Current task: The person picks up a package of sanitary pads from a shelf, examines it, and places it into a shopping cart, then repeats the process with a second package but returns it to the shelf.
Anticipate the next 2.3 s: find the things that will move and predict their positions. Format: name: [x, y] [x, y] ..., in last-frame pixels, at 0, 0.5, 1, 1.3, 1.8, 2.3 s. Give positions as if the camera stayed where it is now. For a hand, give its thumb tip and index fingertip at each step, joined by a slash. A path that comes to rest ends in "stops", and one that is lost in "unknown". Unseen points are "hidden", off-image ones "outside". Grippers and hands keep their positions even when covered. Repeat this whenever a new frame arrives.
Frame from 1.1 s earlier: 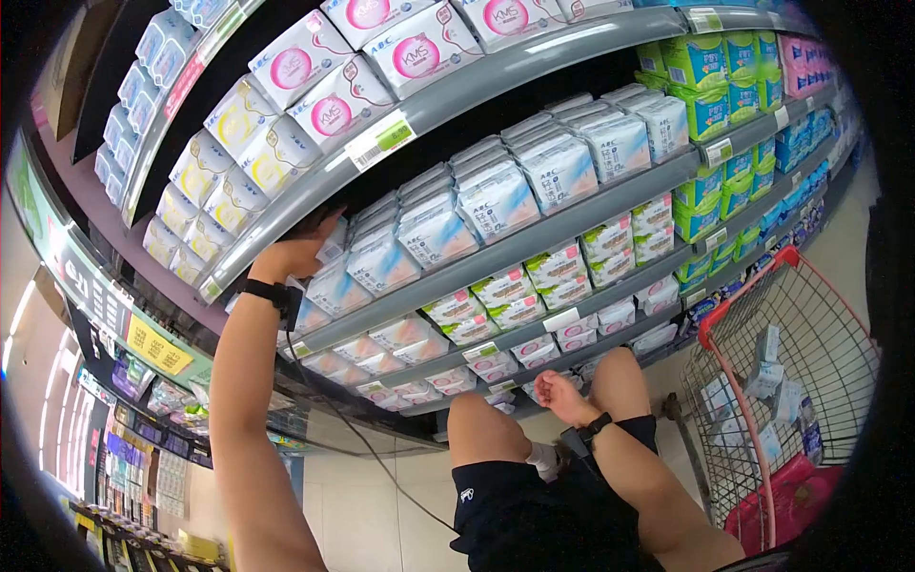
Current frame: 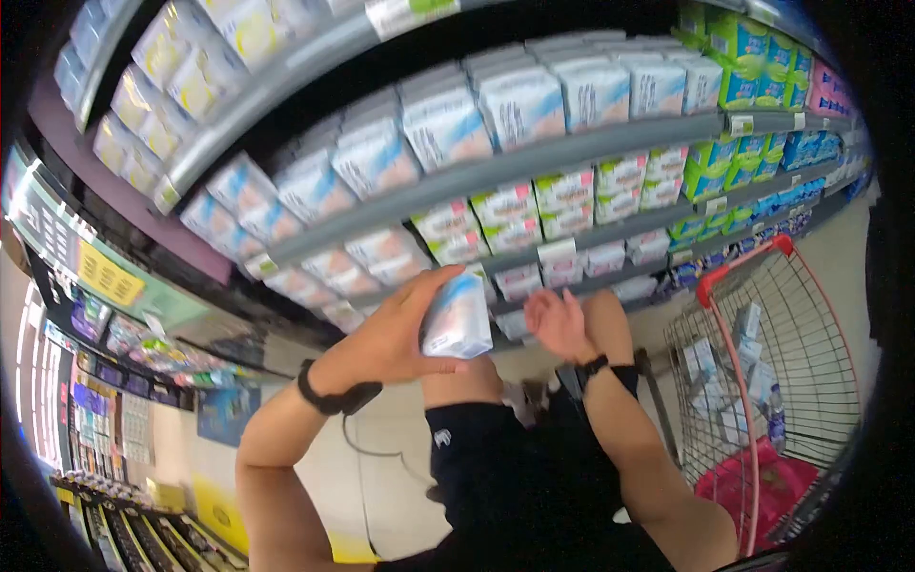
white and blue sanitary pad package: [457, 317] [502, 369] [513, 345] [513, 342] [500, 330] [505, 327]
left hand: [460, 361]/[458, 269] [487, 345]/[502, 342] [516, 361]/[501, 333] [505, 345]/[498, 329] [479, 331]/[479, 319] [470, 330]/[480, 318]
right hand: [558, 293]/[536, 299] [511, 384]/[511, 347] [513, 360]/[516, 327] [518, 356]/[517, 323] [531, 326]/[526, 318] [531, 323]/[525, 318]

